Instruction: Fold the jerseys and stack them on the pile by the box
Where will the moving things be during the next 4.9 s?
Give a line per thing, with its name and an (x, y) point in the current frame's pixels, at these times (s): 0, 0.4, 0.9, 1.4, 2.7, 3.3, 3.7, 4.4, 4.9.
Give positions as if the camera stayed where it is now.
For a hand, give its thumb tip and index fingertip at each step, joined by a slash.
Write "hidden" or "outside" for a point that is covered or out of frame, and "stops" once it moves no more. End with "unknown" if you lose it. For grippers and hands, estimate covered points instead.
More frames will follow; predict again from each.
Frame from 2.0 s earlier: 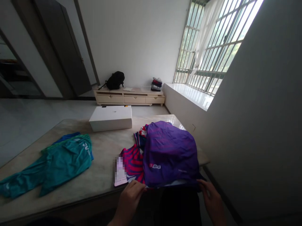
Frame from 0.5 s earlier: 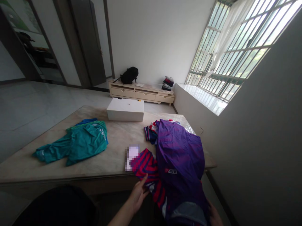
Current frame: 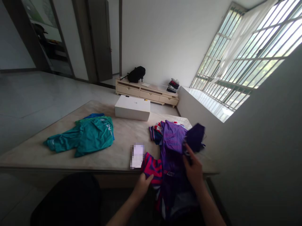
purple jersey with red stripes: (174, 166) (170, 159) (171, 158) (174, 157) (172, 158) (168, 165) (173, 159) (174, 157) (172, 163)
left hand: (156, 173)/(154, 168) (157, 178)/(156, 171) (155, 182)/(156, 175) (152, 185)/(156, 175) (150, 177)/(148, 166) (147, 171)/(149, 170) (152, 176)/(158, 172) (158, 172)/(161, 170) (154, 181)/(158, 179)
right hand: (184, 157)/(186, 145) (167, 188)/(156, 170) (158, 178)/(153, 167) (154, 164)/(153, 154) (151, 167)/(152, 160) (158, 164)/(156, 157) (153, 188)/(146, 166) (163, 168)/(161, 172) (182, 146)/(178, 145)

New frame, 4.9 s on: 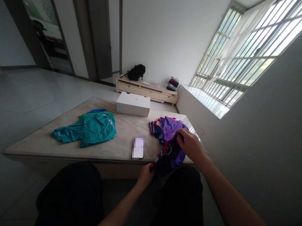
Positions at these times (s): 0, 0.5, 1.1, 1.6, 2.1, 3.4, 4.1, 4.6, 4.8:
purple jersey with red stripes: (170, 153) (179, 134) (176, 142) (157, 160) (149, 187) (140, 173) (196, 81) (178, 138) (179, 139)
left hand: (153, 170)/(157, 168) (143, 134)/(145, 130) (177, 6)/(157, 13) (218, 118)/(202, 115) (178, 134)/(174, 132) unknown
right hand: (178, 135)/(175, 135) (229, 113)/(225, 110) (293, 112)/(281, 109) (220, 136)/(211, 133) (168, 143)/(168, 149) (185, 177)/(186, 181) (231, 85)/(231, 88) (200, 157)/(196, 156) (200, 143)/(197, 145)

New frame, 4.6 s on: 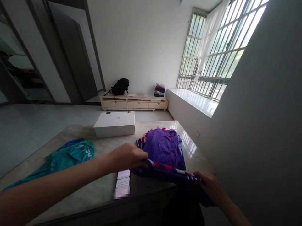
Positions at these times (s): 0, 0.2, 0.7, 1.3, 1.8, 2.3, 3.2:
purple jersey with red stripes: (164, 162) (166, 161) (164, 150) (164, 153) (169, 155) (154, 179) (173, 116)
left hand: (146, 165)/(143, 162) (157, 132)/(154, 131) (153, 152)/(153, 148) (153, 162)/(153, 162) (171, 170)/(164, 160) (142, 185)/(143, 181) (156, 111)/(157, 109)
right hand: (196, 178)/(191, 177) (193, 159)/(191, 160) (172, 158)/(170, 155) (154, 173)/(155, 160) (161, 145)/(161, 145) (188, 150)/(186, 142) (187, 117)/(188, 116)

